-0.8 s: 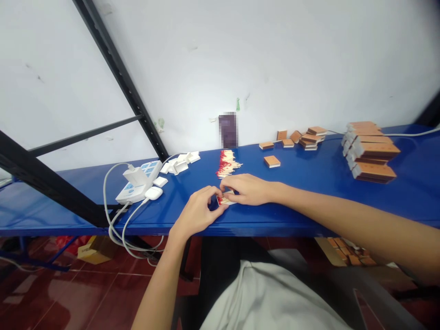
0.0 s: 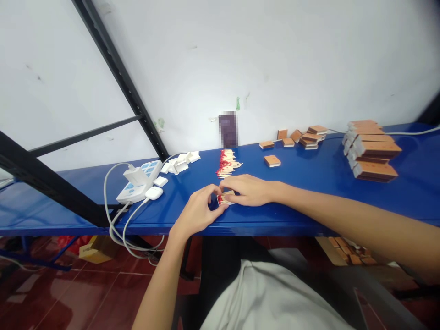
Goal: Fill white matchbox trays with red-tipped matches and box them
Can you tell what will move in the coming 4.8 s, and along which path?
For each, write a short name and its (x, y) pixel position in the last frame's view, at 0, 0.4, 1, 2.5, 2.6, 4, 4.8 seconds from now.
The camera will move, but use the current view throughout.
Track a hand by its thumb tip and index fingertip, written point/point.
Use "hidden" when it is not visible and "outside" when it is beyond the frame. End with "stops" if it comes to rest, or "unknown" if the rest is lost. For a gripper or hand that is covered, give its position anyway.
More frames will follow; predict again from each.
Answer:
brown matchbox sleeve: (272, 161) (272, 161) hidden (234, 187) (234, 187) (233, 190) (227, 192)
left hand: (227, 204)/(223, 199) (226, 204)/(224, 197) (224, 201)/(225, 189) (224, 202)/(223, 183) (224, 202)/(223, 183) (225, 201)/(224, 190) (222, 201)/(225, 189)
right hand: (227, 198)/(225, 197) (229, 188)/(224, 190) (256, 167)/(254, 157) (240, 195)/(228, 186) (240, 195)/(228, 186) (239, 197)/(228, 191) (229, 201)/(222, 195)

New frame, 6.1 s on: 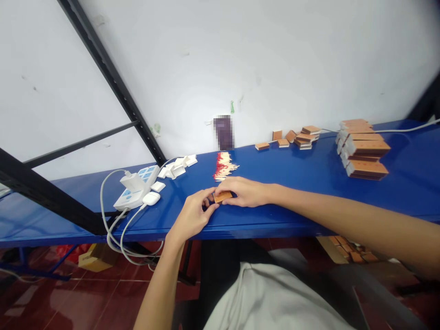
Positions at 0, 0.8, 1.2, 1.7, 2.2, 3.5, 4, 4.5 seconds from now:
brown matchbox sleeve: (223, 196) (223, 195) (223, 195) (221, 194) (226, 200) (367, 162) stops
right hand: (225, 204)/(217, 199) (225, 202)/(217, 200) (225, 202)/(220, 198) (231, 199)/(220, 191) (235, 199)/(225, 197) (378, 168)/(369, 162) (274, 164)/(267, 158) (254, 155)/(255, 152)

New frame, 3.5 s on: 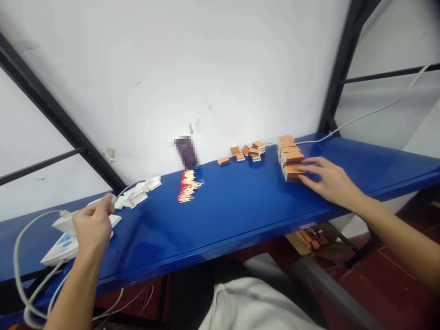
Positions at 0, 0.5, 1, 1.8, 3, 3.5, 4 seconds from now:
brown matchbox sleeve: (223, 161) (223, 161) (223, 164) (223, 168) stops
empty white matchbox tray: hidden hidden hidden hidden (163, 227) (180, 236) (180, 236)
right hand: (300, 175)/(295, 170) (230, 180)/(225, 175) (217, 172)/(218, 169) (199, 180)/(197, 180) (202, 186)/(202, 188) (198, 188)/(198, 185) (196, 187)/(198, 187)

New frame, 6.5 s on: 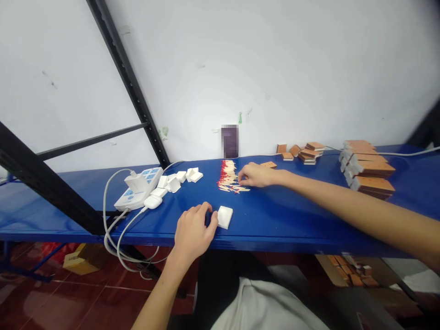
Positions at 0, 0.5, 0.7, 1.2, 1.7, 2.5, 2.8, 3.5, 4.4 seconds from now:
single matchstick: (236, 180) (253, 184) (251, 186) (254, 189) hidden hidden hidden hidden hidden
right hand: (242, 184)/(241, 186) (260, 185)/(263, 188) (259, 184)/(256, 187) (256, 189)/(257, 192) (241, 192)/(244, 194) (243, 191)/(242, 192) (244, 190)/(242, 191) (260, 189)/(258, 191) (258, 189)/(257, 192)

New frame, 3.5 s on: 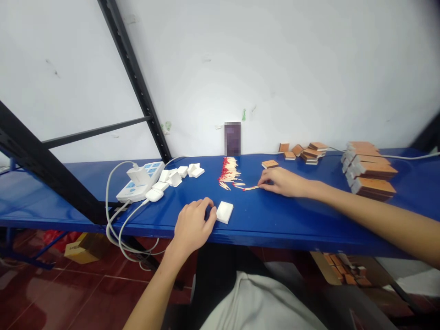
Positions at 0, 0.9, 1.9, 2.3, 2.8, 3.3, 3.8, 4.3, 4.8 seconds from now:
red-tipped match: (251, 188) (253, 187) (241, 190) (236, 187) (228, 196) (220, 191) (225, 188) hidden hidden
left hand: (213, 208)/(213, 211) (213, 208)/(213, 211) (213, 208)/(213, 211) (213, 209)/(213, 211) (213, 208)/(213, 210) (213, 208)/(213, 211) (214, 208)/(214, 210) (228, 215)/(217, 207) (222, 216)/(220, 207)
right hand: (261, 186)/(259, 188) (259, 186)/(257, 189) (245, 187)/(243, 191) (242, 186)/(238, 188) (234, 196)/(231, 198) (225, 191)/(224, 194) (231, 187)/(228, 189) (241, 181)/(239, 184) (229, 188)/(232, 196)

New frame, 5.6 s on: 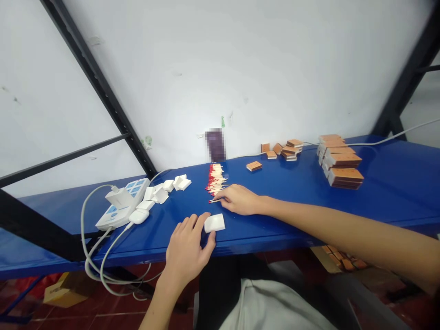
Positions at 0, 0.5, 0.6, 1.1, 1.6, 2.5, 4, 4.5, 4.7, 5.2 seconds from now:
right hand: (222, 201)/(214, 202) (221, 200)/(220, 202) (222, 200)/(222, 203) (224, 195)/(218, 196) (224, 195)/(217, 196) (222, 197)/(220, 202) (226, 195)/(218, 194) (225, 192)/(218, 194) (223, 191)/(216, 190) (221, 196)/(214, 193)

